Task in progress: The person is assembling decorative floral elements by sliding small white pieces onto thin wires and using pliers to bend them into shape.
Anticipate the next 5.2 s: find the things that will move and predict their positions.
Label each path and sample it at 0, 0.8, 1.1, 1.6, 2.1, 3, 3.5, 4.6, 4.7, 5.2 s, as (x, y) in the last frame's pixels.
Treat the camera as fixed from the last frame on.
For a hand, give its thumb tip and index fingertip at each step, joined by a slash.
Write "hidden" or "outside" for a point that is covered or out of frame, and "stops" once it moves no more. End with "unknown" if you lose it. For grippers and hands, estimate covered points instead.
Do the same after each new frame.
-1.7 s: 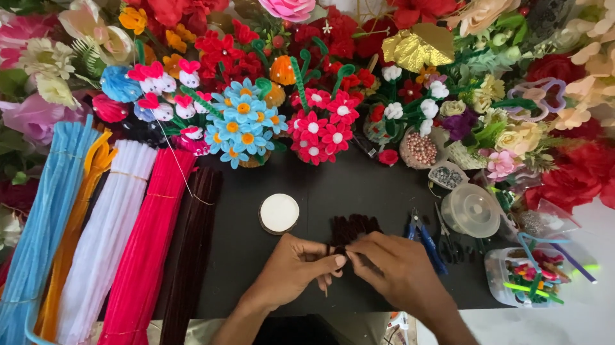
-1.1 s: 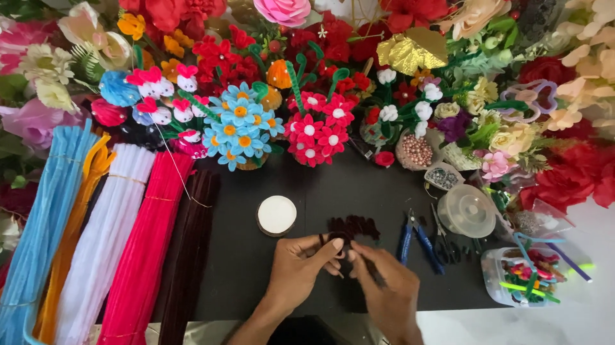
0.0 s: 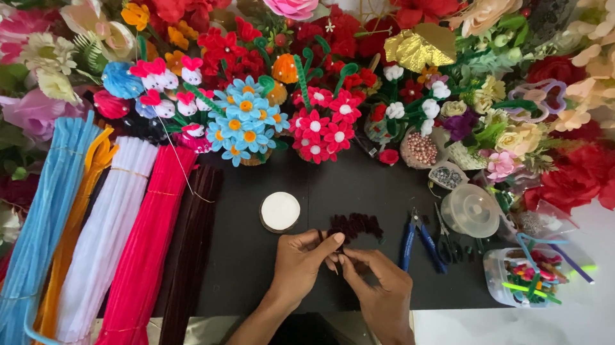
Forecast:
dark brown zigzag pipe cleaner: (337, 241) (344, 259) (346, 267) (344, 258) (342, 254) (343, 245) (342, 245) (338, 249) (338, 249) (333, 252)
left hand: (341, 237)/(336, 256) (349, 264)/(341, 282) (349, 275)/(345, 289) (347, 266)/(341, 282) (345, 262)/(341, 277) (348, 250)/(347, 268) (348, 247)/(356, 253) (346, 252)/(349, 268) (345, 251)/(348, 268) (342, 261)/(344, 242)
right hand: (344, 262)/(343, 250) (353, 280)/(358, 262) (351, 286)/(359, 261) (360, 273)/(357, 260) (359, 265)/(352, 257) (355, 253)/(355, 243) (352, 257)/(351, 244) (345, 261)/(346, 248) (344, 263)/(348, 247) (350, 255)/(351, 245)

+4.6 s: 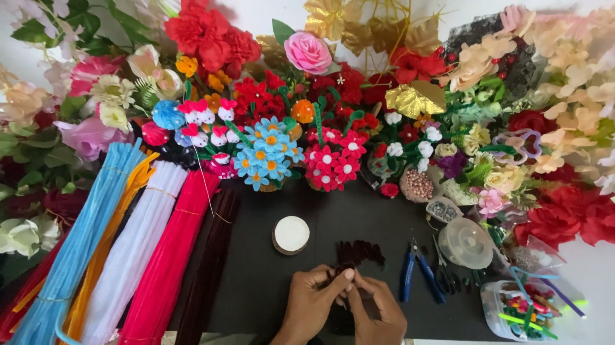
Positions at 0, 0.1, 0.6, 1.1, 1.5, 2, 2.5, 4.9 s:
dark brown zigzag pipe cleaner: (343, 271) (343, 271) (338, 275) (353, 272) (354, 272) (351, 274) (350, 273) (349, 250)
left hand: (350, 274)/(353, 289) (350, 273)/(352, 289) (347, 281)/(348, 265) (339, 279)/(344, 273) (343, 277)/(349, 278) (341, 273)/(347, 271) (342, 277)/(348, 273) unknown
right hand: (349, 283)/(351, 270) (349, 284)/(352, 269) (353, 277)/(355, 269) (366, 276)/(368, 268) (365, 275)/(366, 269) (358, 278)/(358, 279) (352, 281)/(354, 275) (341, 292)/(336, 290)

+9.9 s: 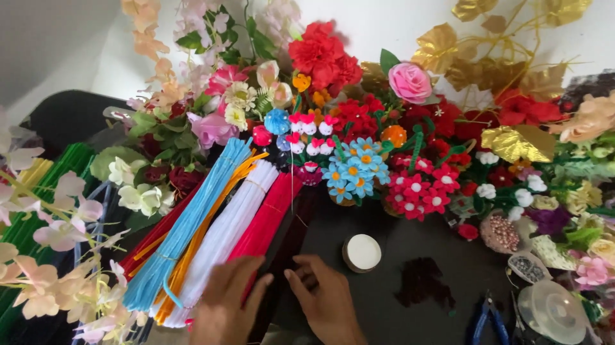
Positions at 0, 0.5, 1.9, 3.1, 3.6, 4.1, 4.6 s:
left hand: (268, 277)/(260, 256) (223, 253)/(217, 231) (232, 253)/(228, 231) (227, 256)/(223, 234) (231, 254)/(225, 233) (232, 254)/(224, 240) (232, 255)/(228, 235)
right hand: (288, 273)/(292, 262) (230, 220)/(239, 233) (235, 226)/(242, 241) (220, 224)/(229, 240) (229, 226)/(232, 237) (233, 229)/(246, 243) (233, 228)/(242, 243)

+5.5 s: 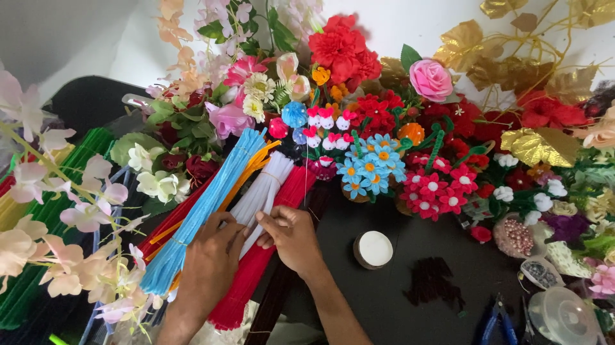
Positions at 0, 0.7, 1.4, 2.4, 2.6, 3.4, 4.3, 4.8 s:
bundle of white pipe cleaners: (242, 219) (243, 218) (240, 218) (249, 213) (248, 207) (237, 227) (237, 226) (243, 222)
few loose white pipe cleaners: hidden (253, 230) (270, 221) (341, 248) (338, 245) (332, 244) stops
left hand: (246, 233)/(245, 229) (247, 231)/(243, 240) (241, 247)/(253, 229) (262, 226)/(254, 201) (259, 215)/(259, 202) (202, 289)/(224, 260) (179, 302)/(207, 281) (191, 295)/(203, 273)
right hand: (257, 216)/(263, 230) (257, 209)/(270, 233) (262, 220)/(276, 247) (333, 242)/(348, 254) (332, 236)/(344, 243) (238, 265)/(230, 258) (234, 266)/(220, 270) (221, 283)/(219, 280)

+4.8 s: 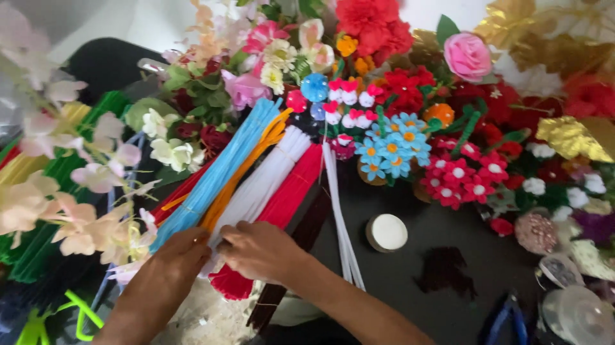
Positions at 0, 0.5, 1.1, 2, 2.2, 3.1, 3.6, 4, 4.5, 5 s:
dark brown zigzag pipe cleaner: (437, 269) (437, 269) (437, 269) (437, 269) (437, 269) (437, 269) (437, 269) (437, 269) (437, 269) (452, 259)
dark brown zigzag pipe cleaner: (458, 280) (458, 280) (458, 280) (458, 280) (458, 280) (458, 280) (458, 280) (458, 280) (458, 280) (473, 279)
single white pipe cleaner: hidden hidden hidden (352, 286) (383, 294) (419, 319) (430, 322) (436, 328) (448, 337) (447, 336)
left hand: (197, 265)/(210, 244) (248, 256)/(243, 243) (331, 249)/(333, 229) (362, 286)/(370, 297) (394, 299)/(401, 310) (424, 292)/(427, 294) (436, 293)/(436, 300) (437, 298)/(436, 301) (429, 297)/(419, 285) (446, 280)/(434, 270)
right hand: (227, 255)/(226, 253) (334, 234)/(345, 236) (337, 233)/(339, 236) (375, 324)/(384, 310) (391, 312)/(403, 289) (416, 314)/(402, 311) (423, 313)/(414, 316) (430, 317)/(421, 320) (449, 321)/(444, 306) (448, 314)/(441, 305)

